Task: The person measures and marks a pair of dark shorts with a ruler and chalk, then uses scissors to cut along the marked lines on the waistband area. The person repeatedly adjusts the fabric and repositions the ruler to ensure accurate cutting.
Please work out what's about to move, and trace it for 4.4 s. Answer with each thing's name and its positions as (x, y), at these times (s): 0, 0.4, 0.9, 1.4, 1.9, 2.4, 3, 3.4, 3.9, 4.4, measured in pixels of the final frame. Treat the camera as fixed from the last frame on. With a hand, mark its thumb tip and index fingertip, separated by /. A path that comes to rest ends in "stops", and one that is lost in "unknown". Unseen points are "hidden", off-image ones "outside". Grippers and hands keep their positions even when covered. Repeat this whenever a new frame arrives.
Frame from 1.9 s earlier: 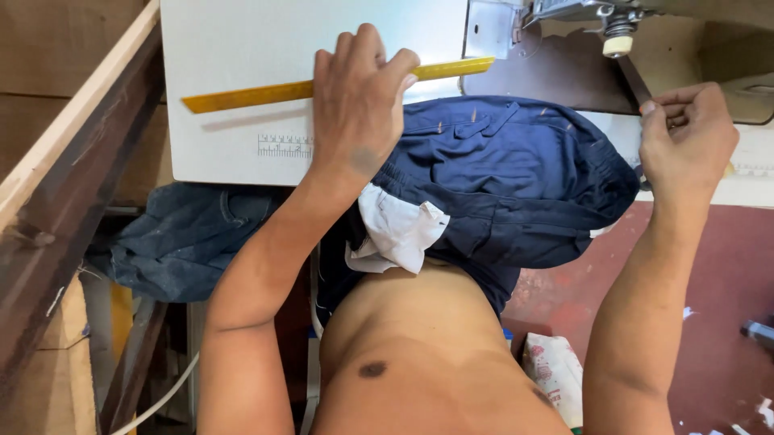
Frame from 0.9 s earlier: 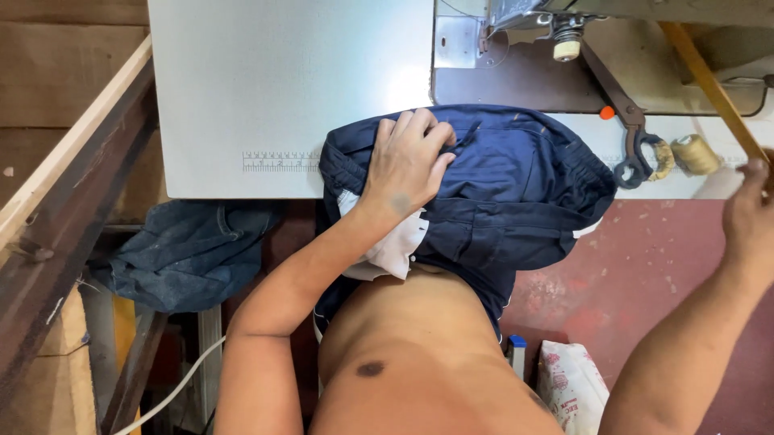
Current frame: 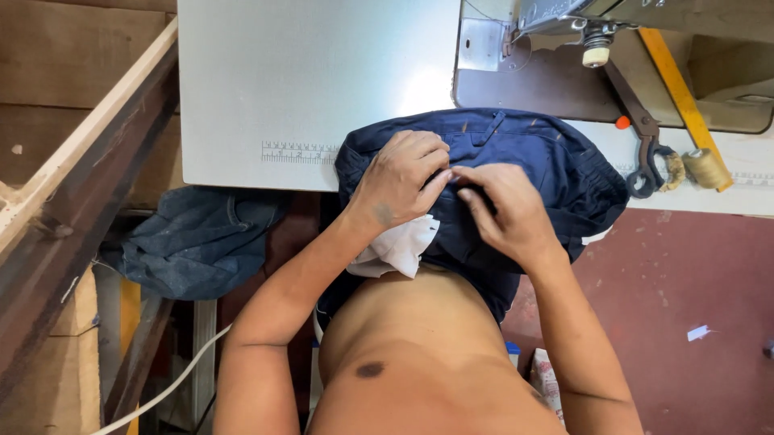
yellow ruler: (683, 103) (683, 103) (683, 103) (683, 103) (683, 103) (683, 103) (588, 153) (490, 159) (471, 178) (472, 181)
dark navy shorts: (478, 203) (475, 202) (471, 203) (472, 204) (467, 211) (474, 205) (462, 206) stops
left hand: (452, 168)/(447, 169) (452, 169)/(454, 158) (385, 150)/(360, 107) (390, 142)/(365, 117) (364, 144)/(363, 146) (415, 137)/(423, 106) (472, 170)/(457, 168) (482, 169)/(476, 122) (472, 178)/(478, 126) (476, 186)/(477, 130)
right hand: (466, 186)/(456, 167) (478, 169)/(475, 156) (478, 183)/(473, 165) (538, 146)/(546, 121) (587, 144)/(591, 153) (704, 133)/(715, 122) (622, 225)/(628, 213) (479, 243)/(494, 194) (615, 153)/(613, 141) (619, 130)/(618, 129)

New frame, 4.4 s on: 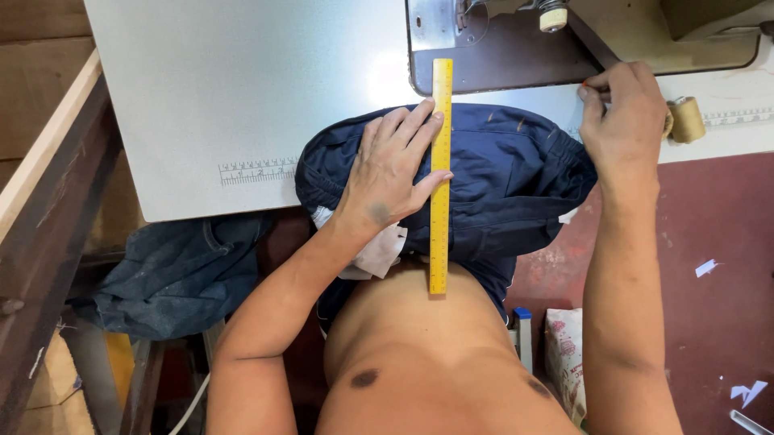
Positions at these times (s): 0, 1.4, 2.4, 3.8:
yellow ruler: (440, 176) (427, 178) (429, 160) (367, 154)
orange tailor's chalk: hidden (477, 140) (479, 136) (384, 128)
left hand: (450, 175)/(440, 117) (441, 176)/(418, 134) (442, 139)/(407, 124) (373, 120)/(358, 120)
right hand: (593, 91)/(592, 89) (489, 139)/(483, 126) (490, 134)/(486, 124) (394, 128)/(392, 121)

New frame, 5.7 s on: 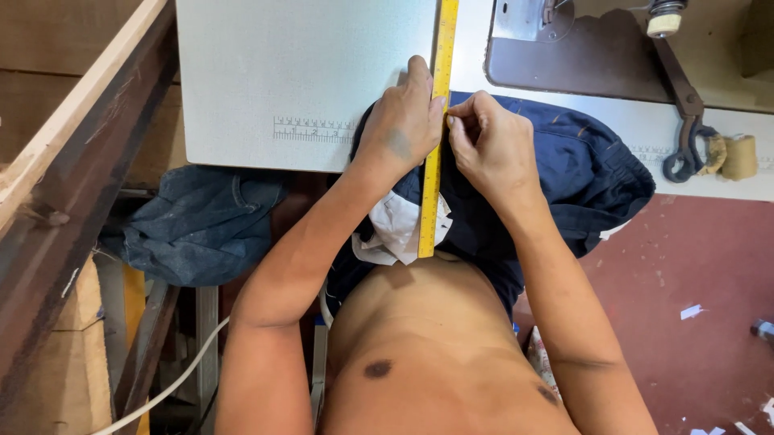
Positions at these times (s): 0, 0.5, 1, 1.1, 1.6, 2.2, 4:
yellow ruler: (438, 123) (443, 123) (447, 121) (447, 120) (454, 127) (562, 161) (679, 169)
orange tailor's chalk: (495, 129) (535, 136) (515, 128) (542, 121) (680, 89) (662, 110) (662, 110)
left hand: (444, 98)/(427, 88) (443, 98)/(429, 91) (440, 97)/(426, 92) (440, 97)/(426, 92) (426, 80)/(412, 78) (437, 152)/(427, 137) (523, 223)/(529, 212)
right hand: (458, 122)/(459, 125) (546, 133)/(544, 126) (526, 133)/(522, 131) (525, 151)/(521, 152) (696, 89)/(702, 89) (589, 230)/(581, 211) (602, 219)/(613, 194)

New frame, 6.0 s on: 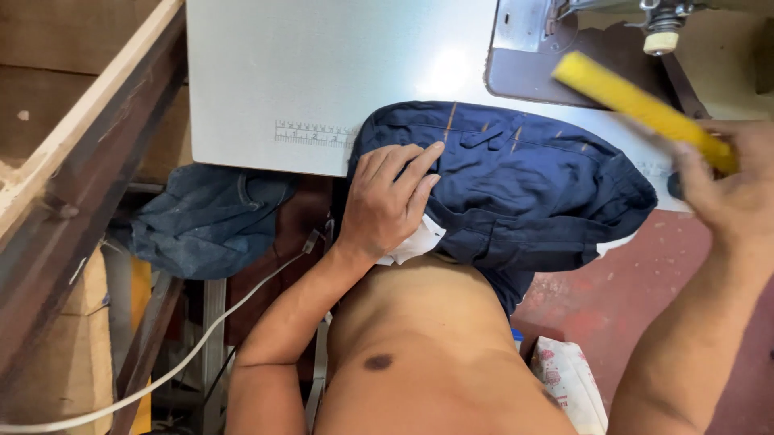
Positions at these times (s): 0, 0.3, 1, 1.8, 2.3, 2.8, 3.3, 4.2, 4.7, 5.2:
yellow ruler: (659, 118) (724, 102) stops
dark navy shorts: (493, 196) (491, 198) (465, 218) (468, 191) (470, 194) (464, 195) (474, 203) (474, 208) stops
large dark metal scissors: (692, 104) (692, 104) (692, 104) (692, 104) (692, 104) (606, 182) (461, 172) (461, 212) stops
left hand: (432, 174)/(439, 148) (368, 179)/(345, 158) (343, 188)/(349, 194) (376, 91)/(366, 114) (396, 123)/(378, 101) (390, 100)/(381, 110) (406, 121)/(408, 115) (409, 156)/(410, 148) (413, 171)/(410, 163) (414, 177)/(409, 154)
right hand: (683, 145)/(705, 123) (727, 125)/(726, 169) (582, 125)/(601, 130) (672, 100)/(691, 82) (672, 117)/(702, 108) (580, 178)/(601, 154) (431, 158)/(436, 136) (442, 193)/(451, 195) (433, 182)/(440, 186) (429, 188)/(436, 190)

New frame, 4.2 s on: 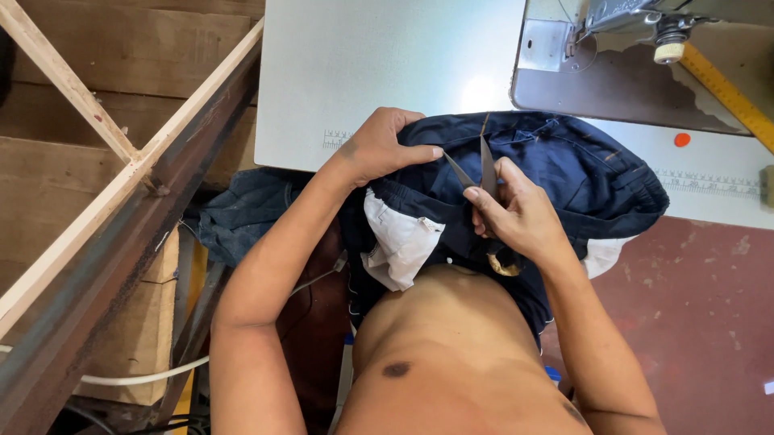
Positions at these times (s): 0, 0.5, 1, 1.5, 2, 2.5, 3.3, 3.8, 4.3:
dark navy shorts: (502, 203) (507, 206) (505, 208) (510, 211) stops
large dark metal scissors: (489, 191) (483, 183) (484, 188) (510, 189) (506, 189) (518, 193) (536, 193) (522, 192) (520, 188)
left hand: (441, 154)/(442, 148) (445, 169)/(442, 163) (446, 174)/(442, 156) (442, 179)/(446, 171) (445, 179)/(455, 167) (444, 192)/(449, 172) (450, 187)/(453, 178) (458, 192)/(471, 170) (466, 181)/(458, 160)
right hand: (471, 191)/(480, 193) (463, 180)/(470, 184) (459, 187)/(466, 188) (485, 191)/(495, 190) (478, 190)/(484, 196) (487, 196)/(497, 199) (502, 194)/(511, 198) (481, 193)/(490, 199) (480, 188)/(491, 195)

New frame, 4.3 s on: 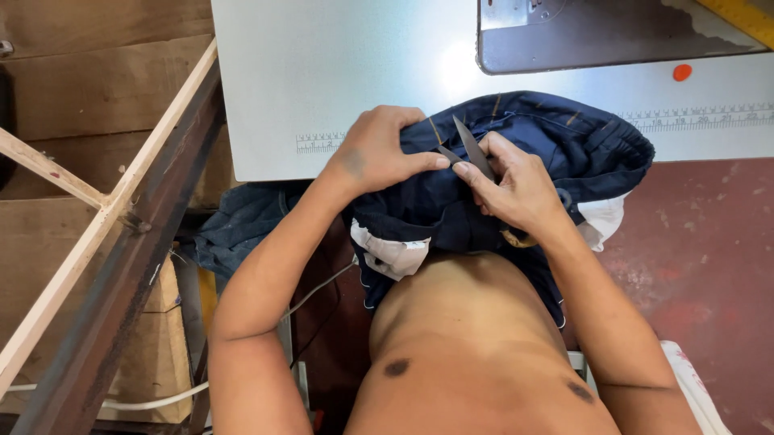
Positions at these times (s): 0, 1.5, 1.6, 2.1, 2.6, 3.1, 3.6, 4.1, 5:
large dark metal scissors: (483, 168) (495, 172) (495, 171) (476, 156) outside (587, 152) (498, 172) (496, 167) (504, 172)
left hand: (442, 164)/(432, 143) (446, 159)/(457, 146) (446, 157)/(456, 148) (433, 144)/(437, 142) (431, 120)/(416, 139) (440, 121)/(430, 131) (436, 143)/(445, 138) (450, 158)/(459, 149) (451, 170)/(466, 155)
right hand: (460, 168)/(473, 173) (473, 170)/(486, 177) (473, 168)/(487, 173) (466, 164)/(470, 142) (768, 41)/outside (582, 145)/(579, 157) (479, 172)/(489, 177) (475, 163)/(486, 167) (484, 172)/(494, 174)

